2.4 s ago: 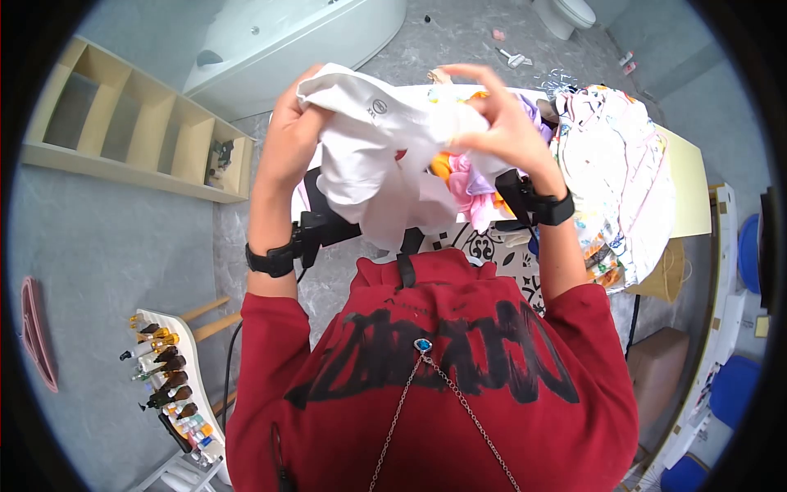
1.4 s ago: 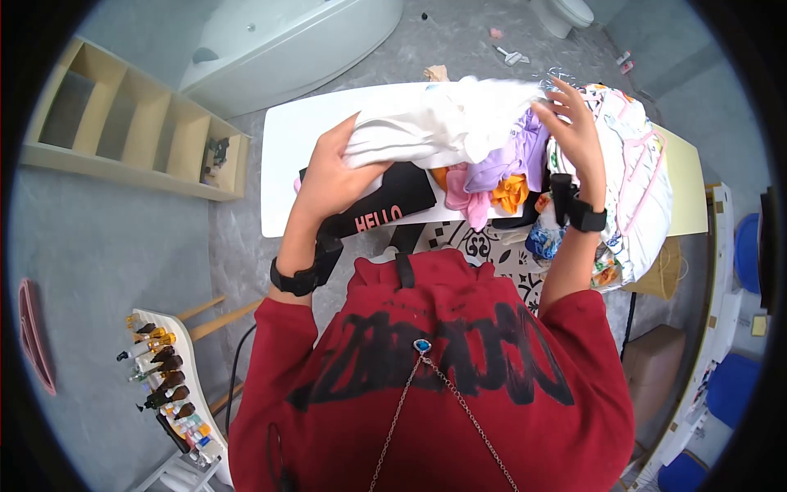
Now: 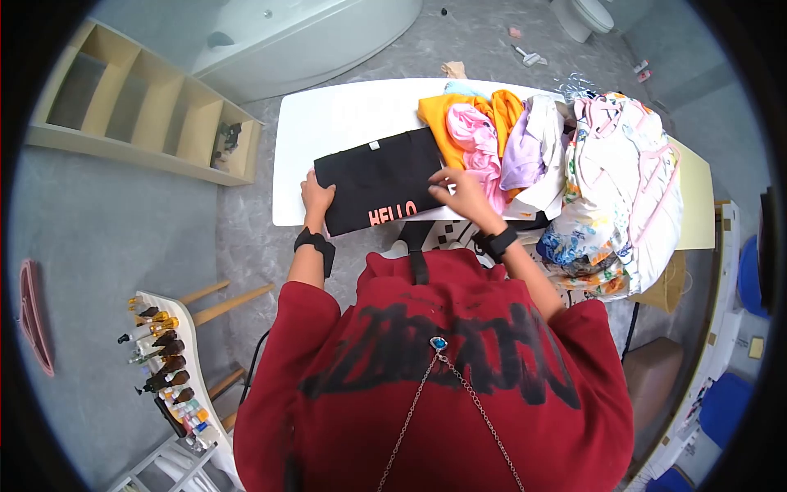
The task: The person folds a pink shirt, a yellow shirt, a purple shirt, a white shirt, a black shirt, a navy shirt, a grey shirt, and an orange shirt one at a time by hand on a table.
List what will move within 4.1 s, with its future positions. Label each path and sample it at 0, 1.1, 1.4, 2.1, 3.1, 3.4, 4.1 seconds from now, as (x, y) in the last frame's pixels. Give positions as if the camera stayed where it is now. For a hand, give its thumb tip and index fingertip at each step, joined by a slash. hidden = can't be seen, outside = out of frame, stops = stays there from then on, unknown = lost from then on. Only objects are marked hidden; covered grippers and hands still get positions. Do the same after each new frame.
black HELLO T-shirt: (379, 181) (388, 182) (388, 181) (388, 178) (389, 182) (380, 144) (345, 143)
left hand: (332, 187)/(313, 172) (353, 170)/(347, 169) (355, 173)/(357, 155) (336, 150)/(333, 159) (387, 162)/(386, 158) (317, 112)/(320, 121) (206, 92)/(213, 108)
right hand: (433, 192)/(436, 182) (447, 203)/(446, 198) (446, 200)/(445, 196) (445, 193)/(445, 183) (442, 155)/(434, 143) (434, 154)/(442, 146) (455, 162)/(460, 150)

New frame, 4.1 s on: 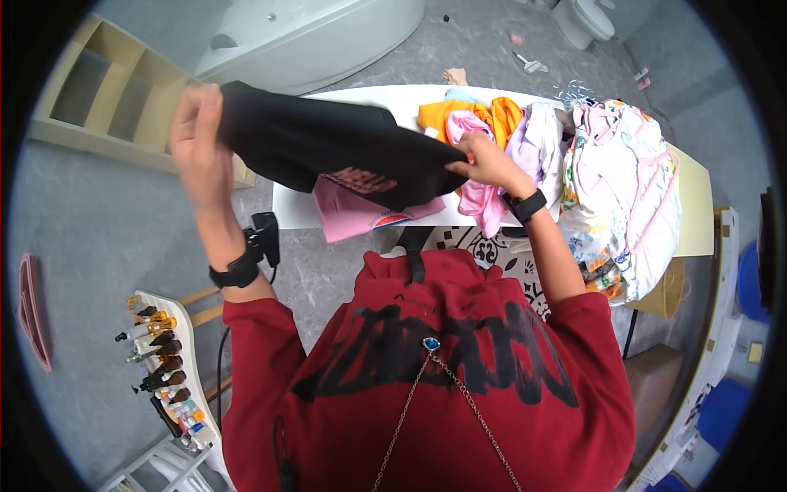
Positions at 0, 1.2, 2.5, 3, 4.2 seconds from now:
black HELLO T-shirt: (344, 148) (365, 81) (445, 140) (447, 155) (528, 136)
left hand: (210, 95)/(217, 111) (72, 101)/(71, 97) (413, 175)/(419, 155) (427, 96)/(429, 104) (321, 180)/(317, 188)
right hand: (454, 168)/(458, 157) (643, 3)/outside (546, 109)/(564, 100) (420, 210)/(413, 171) (421, 198)/(422, 191)

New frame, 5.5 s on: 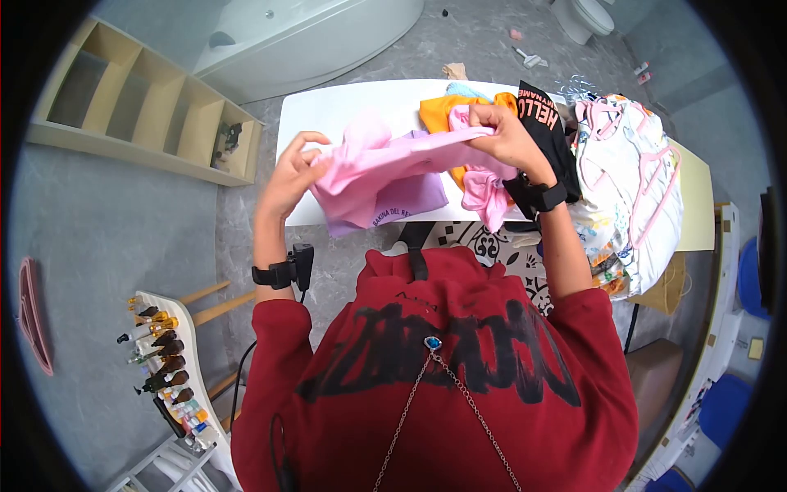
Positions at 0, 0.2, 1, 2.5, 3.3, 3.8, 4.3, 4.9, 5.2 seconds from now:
pink VICTORY T-shirt: (387, 166) (400, 175) (393, 166) (500, 136) (427, 139) (482, 152) (468, 142) stops
purple T-shirt with lettering: (400, 200) (400, 200) (400, 200) (400, 200) (400, 200) (400, 200) (400, 200) (385, 186) (385, 184)
left hand: (331, 159)/(331, 155) (353, 197)/(349, 203) (267, 135)/(274, 142) (454, 227)/(459, 217) (374, 69)/(385, 60) (399, 143)/(390, 123) (337, 186)/(317, 161) (344, 168)/(334, 167) (376, 172)/(368, 171)
right hand: (467, 138)/(481, 138) (480, 135)/(479, 132) (516, 157)/(530, 148) (567, 15)/(552, 19) (434, 217)/(423, 180) (489, 181)/(494, 170) (473, 169)/(475, 163) (430, 189)/(430, 170) (415, 178)/(394, 127)

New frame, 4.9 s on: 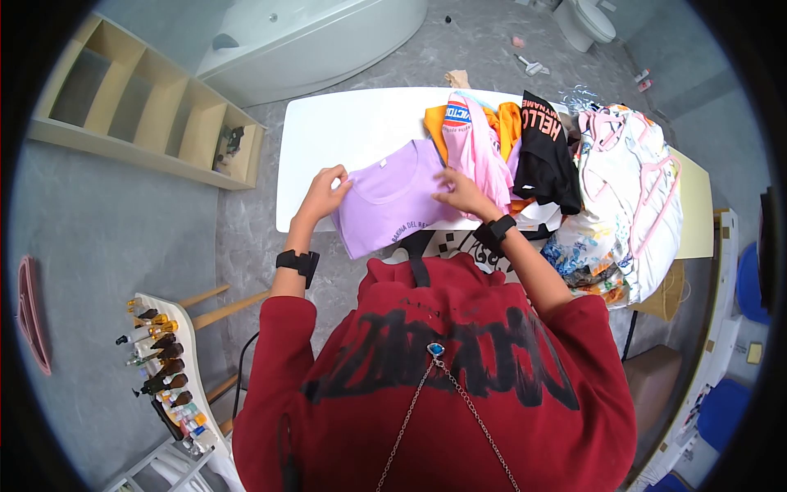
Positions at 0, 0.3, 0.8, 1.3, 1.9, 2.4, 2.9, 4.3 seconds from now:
purple T-shirt with lettering: (391, 197) (396, 199) (381, 194) (361, 156) (365, 144) (436, 120) (436, 137) (501, 153)
left hand: (349, 177)/(339, 176) (382, 182)/(375, 182) (312, 201)/(299, 184) (205, 134)/(215, 123) (152, 114)/(163, 85) (425, 192)/(408, 128) (360, 161)/(361, 147) (433, 231)/(438, 223)
right hand: (435, 198)/(435, 179) (420, 188)/(400, 137) (461, 159)/(467, 153) (485, 138)/(487, 118) (495, 83)/(488, 44) (445, 61)/(426, 52) (530, 121)/(532, 119) (483, 198)/(490, 167)

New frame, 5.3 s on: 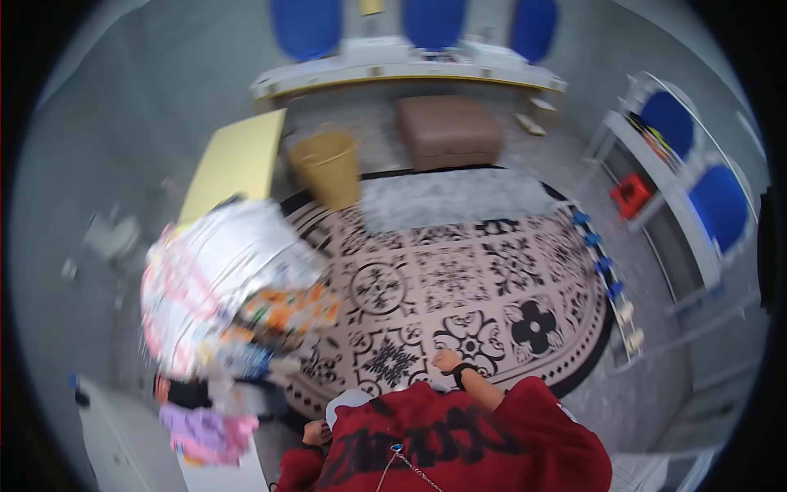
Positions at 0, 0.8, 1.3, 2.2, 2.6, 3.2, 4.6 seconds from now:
left hand: (328, 420)/(328, 419) (407, 254)/(403, 260) (415, 259)/(412, 259) (491, 135)/(489, 138) (515, 124)/(515, 126) (541, 120)/(539, 120) (632, 117)/(628, 121)
right hand: (430, 363)/(434, 363) (492, 285)/(491, 290) (495, 222)/(494, 224) (553, 161)/(552, 164) (564, 164)/(564, 169) (584, 149)/(583, 150) (642, 132)/(643, 137)

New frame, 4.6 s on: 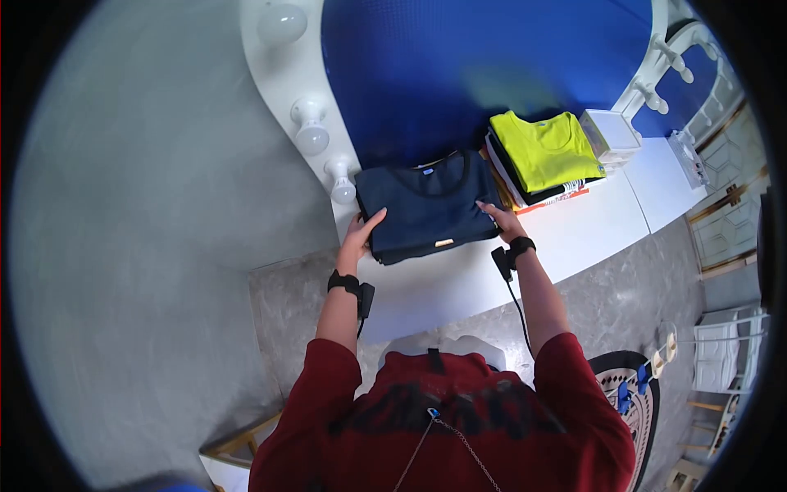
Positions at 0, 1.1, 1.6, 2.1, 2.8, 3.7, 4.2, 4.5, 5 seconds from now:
stack of folded shirts with navy top: (428, 207) (510, 465) outside outside outside hidden hidden hidden hidden
left hand: (384, 211)/(368, 212) (501, 432)/(499, 421) outside outside outside unknown
right hand: (479, 205)/(482, 201) (506, 487)/(504, 477) outside outside outside unknown

